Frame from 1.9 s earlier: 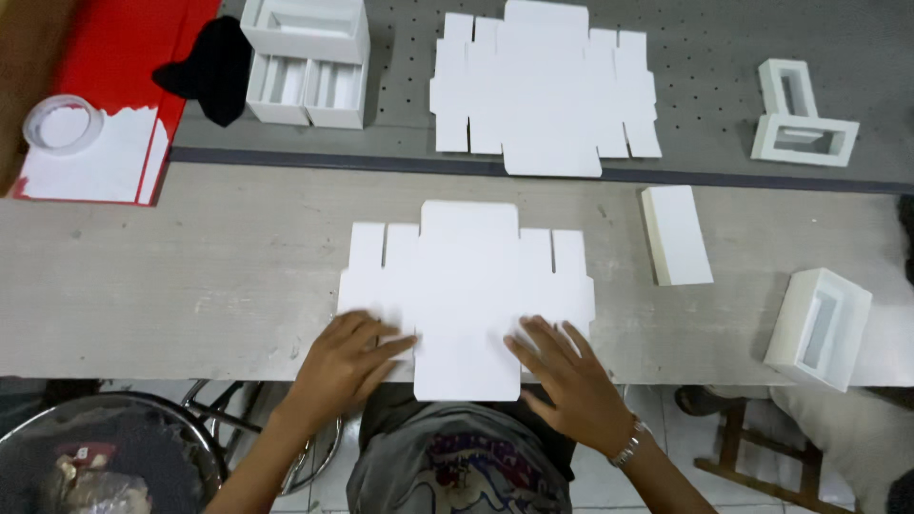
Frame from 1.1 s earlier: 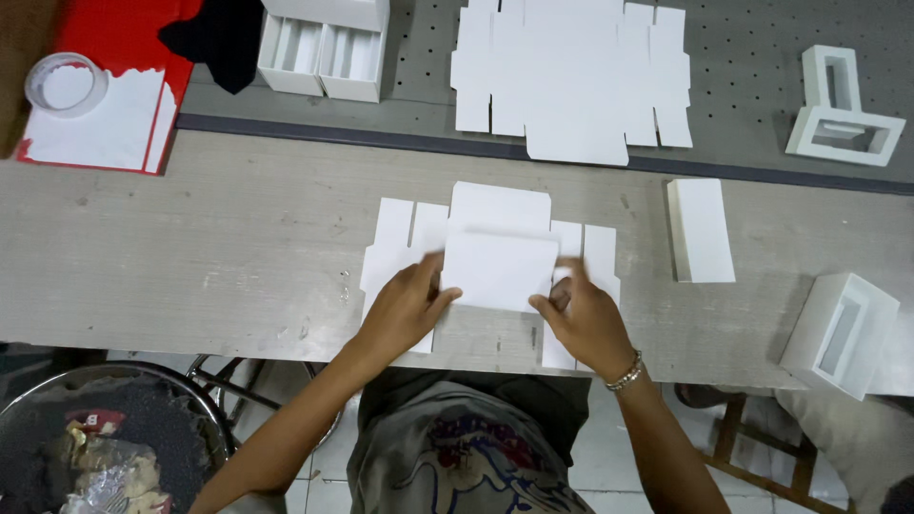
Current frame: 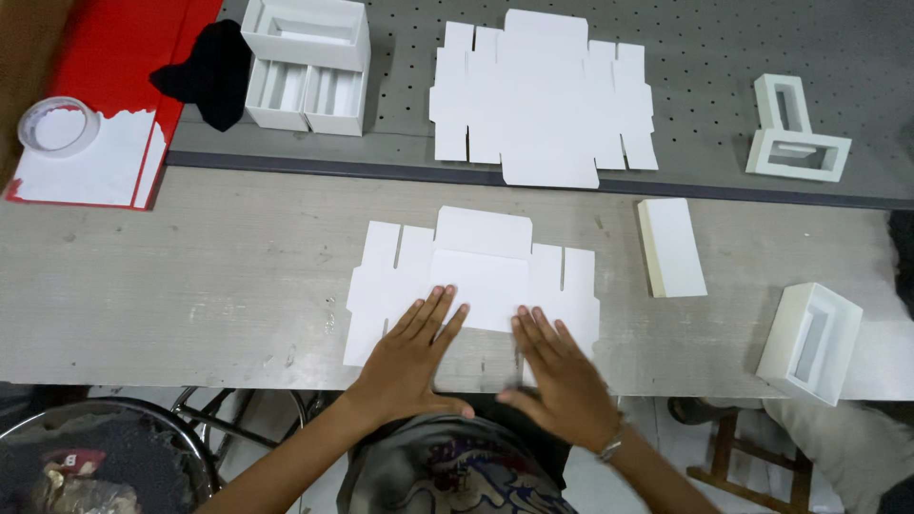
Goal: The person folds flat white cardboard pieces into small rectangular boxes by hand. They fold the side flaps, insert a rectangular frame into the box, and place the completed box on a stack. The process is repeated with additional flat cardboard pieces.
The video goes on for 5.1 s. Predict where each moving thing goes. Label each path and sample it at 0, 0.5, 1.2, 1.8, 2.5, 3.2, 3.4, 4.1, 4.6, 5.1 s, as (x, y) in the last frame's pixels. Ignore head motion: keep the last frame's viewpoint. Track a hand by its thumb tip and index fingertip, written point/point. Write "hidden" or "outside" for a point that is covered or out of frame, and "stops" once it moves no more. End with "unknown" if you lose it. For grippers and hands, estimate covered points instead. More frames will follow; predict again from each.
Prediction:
white cardboard box blank: (477, 298) (478, 290) (476, 281) (477, 273) (478, 287) (477, 289) (475, 292) (475, 293) (472, 322) (464, 340)
left hand: (477, 420)/(468, 305) (445, 299)/(428, 270) (446, 325)/(455, 300) (469, 400)/(469, 308) (453, 349)/(459, 331) (450, 303)/(464, 274) (455, 307)/(470, 274) (472, 331)/(471, 273) (401, 369)/(446, 338) (506, 465)/(478, 364)
right hand: (495, 398)/(512, 320) (520, 306)/(545, 261) (505, 326)/(504, 294) (445, 388)/(468, 319) (493, 353)/(489, 318) (501, 303)/(501, 283) (500, 310)/(487, 281) (488, 341)/(509, 265) (527, 349)/(511, 317) (481, 397)/(479, 363)

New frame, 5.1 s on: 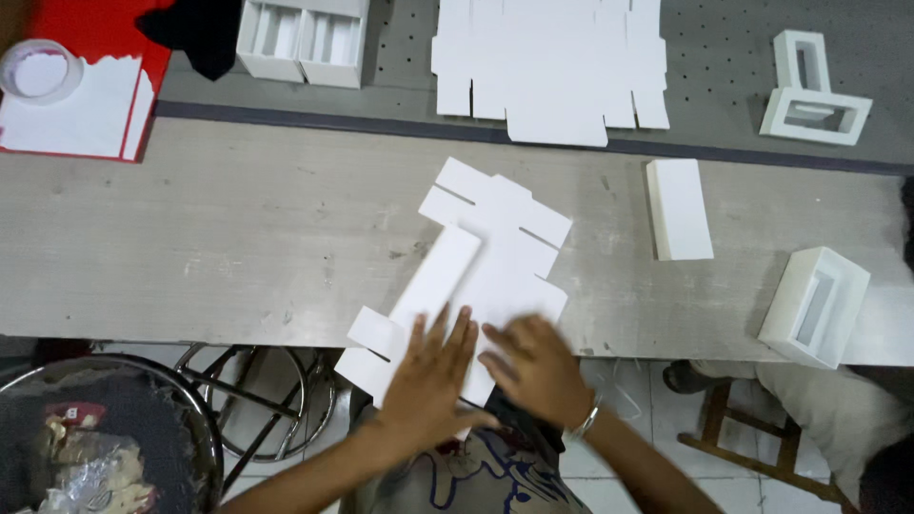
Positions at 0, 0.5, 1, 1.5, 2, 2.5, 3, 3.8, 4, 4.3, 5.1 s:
white cardboard box blank: (464, 300) (447, 315) (446, 321) (481, 236) stops
stack of flat white cardboard blanks: (550, 54) (550, 54) (550, 54) (550, 54) (550, 54) (550, 54) (547, 44) (540, 27) (539, 24) (536, 20) outside
left hand: (505, 422)/(478, 322) (461, 455)/(470, 348) (436, 403)/(486, 383) (428, 301)/(457, 263) (446, 260)/(435, 217) (440, 268)/(475, 232) (441, 271)/(475, 232) (438, 270)/(471, 229) (439, 268)/(472, 229) (439, 267)/(472, 228) (482, 314)/(476, 223)
right hand: (480, 358)/(479, 323) (460, 446)/(480, 331) (553, 366)/(546, 349) (527, 304)/(512, 255) (525, 258)/(527, 227) (508, 250)/(555, 180) (539, 136)/(522, 94) (525, 131)/(511, 95) (541, 119)/(514, 93) (554, 94)/(521, 63) (501, 303)/(501, 246)

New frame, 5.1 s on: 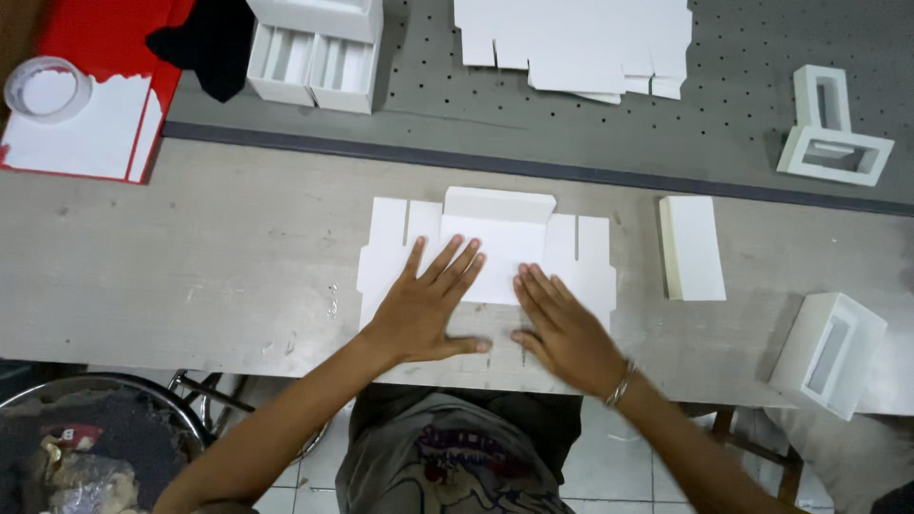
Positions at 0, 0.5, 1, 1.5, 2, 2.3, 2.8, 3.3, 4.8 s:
white cardboard box blank: (490, 277) (494, 280) (491, 248) (490, 244) (489, 246) (484, 246) (485, 241) (487, 242) (495, 257)
left hand: (489, 353)/(486, 258) (465, 288)/(432, 226) (447, 337)/(466, 308) (458, 288)/(468, 266) (475, 399)/(473, 292) (465, 368)/(470, 291) (478, 303)/(473, 271) (463, 254)/(485, 224) (412, 392)/(477, 302)
right hand: (509, 339)/(510, 280) (521, 289)/(557, 234) (520, 335)/(505, 309) (515, 294)/(515, 265) (456, 349)/(472, 294) (519, 333)/(520, 294) (511, 292)/(503, 269) (509, 253)/(507, 215) (543, 365)/(511, 319)

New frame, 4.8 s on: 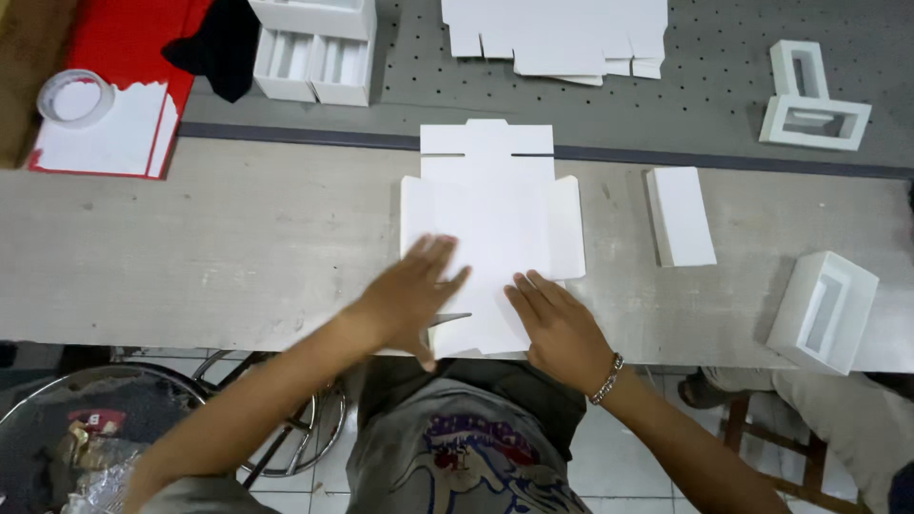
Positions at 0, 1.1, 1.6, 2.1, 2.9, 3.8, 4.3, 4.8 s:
white cardboard box blank: (490, 228) (493, 232) (490, 230) (491, 228) (489, 216) stops
left hand: (414, 358)/(473, 270) (445, 265)/(430, 190) (480, 346)/(485, 266) (468, 265)/(472, 189) (459, 308)/(466, 297) (465, 355)/(479, 279) (475, 294)/(472, 268) (469, 256)/(489, 206)
right hand: (540, 333)/(507, 290) (528, 256)/(557, 213) (495, 316)/(488, 276) (513, 269)/(529, 201) (516, 310)/(508, 310) (465, 362)/(476, 283) (495, 293)/(492, 265) (492, 248)/(490, 204)

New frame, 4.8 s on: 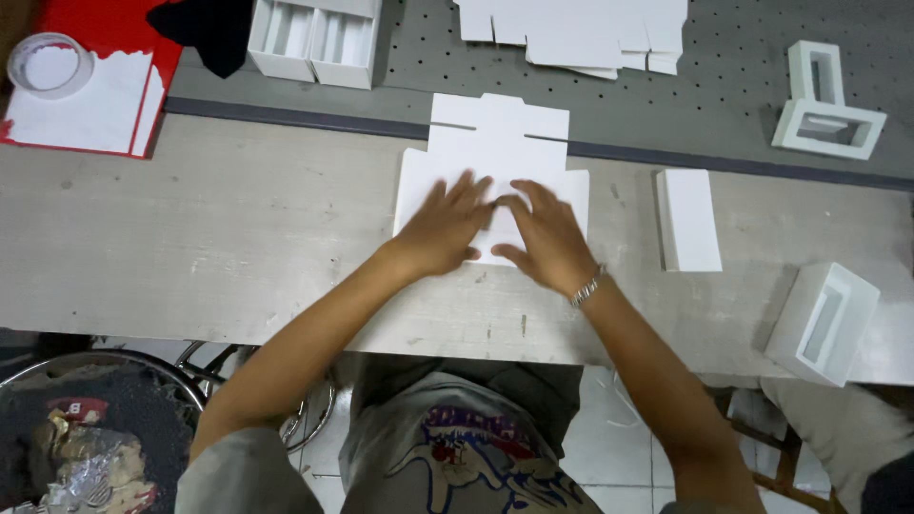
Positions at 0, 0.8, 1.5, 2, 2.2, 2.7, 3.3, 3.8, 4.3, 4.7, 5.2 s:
white cardboard box blank: (493, 210) (493, 242) (492, 246) (490, 238) (474, 241) (452, 234) (446, 234) (475, 255) (498, 249) (509, 229) (499, 231)
left hand: (473, 256)/(496, 205) (447, 339)/(472, 292) (448, 253)/(441, 205) (404, 259)/(404, 225) (426, 268)/(441, 259) (381, 253)/(382, 242) (392, 261)/(379, 229) (459, 371)/(499, 323) (424, 335)/(454, 324) (445, 318)/(472, 312) (460, 254)/(441, 191)
right hand: (497, 250)/(498, 204) (538, 278)/(528, 242) (599, 256)/(618, 223) (605, 259)/(643, 233) (601, 264)/(633, 233) (564, 253)/(589, 230) (548, 246)/(573, 222) (527, 396)/(559, 400) (511, 370)/(503, 327) (539, 332)/(518, 310) (541, 248)/(572, 208)

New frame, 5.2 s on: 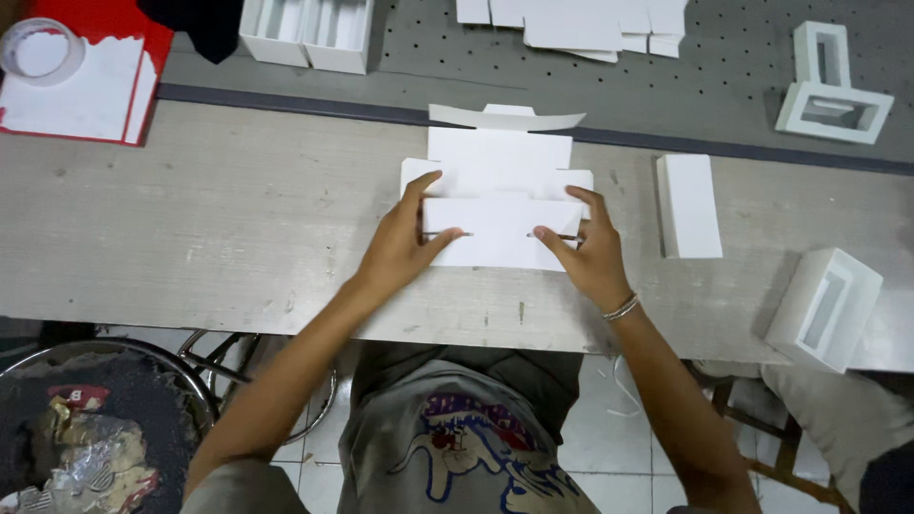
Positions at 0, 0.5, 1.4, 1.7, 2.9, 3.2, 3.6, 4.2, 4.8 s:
white cardboard box blank: (497, 214) (500, 210) (502, 187) (505, 188) (503, 191) (506, 189) (506, 194) (493, 227) (476, 239)
left hand: (457, 237)/(438, 174) (490, 325)/(495, 246) (462, 290)/(468, 282) (475, 261)/(484, 239) (481, 244)/(486, 235) (490, 227)/(514, 187) (497, 250)/(508, 212) (445, 274)/(455, 223) (463, 271)/(469, 232)
right hand: (540, 231)/(571, 191) (476, 317)/(478, 267) (527, 303)/(514, 285) (522, 263)/(530, 234) (523, 253)/(512, 242) (514, 227)/(515, 184) (535, 219)/(530, 179) (552, 238)/(548, 228) (521, 310)/(522, 268)

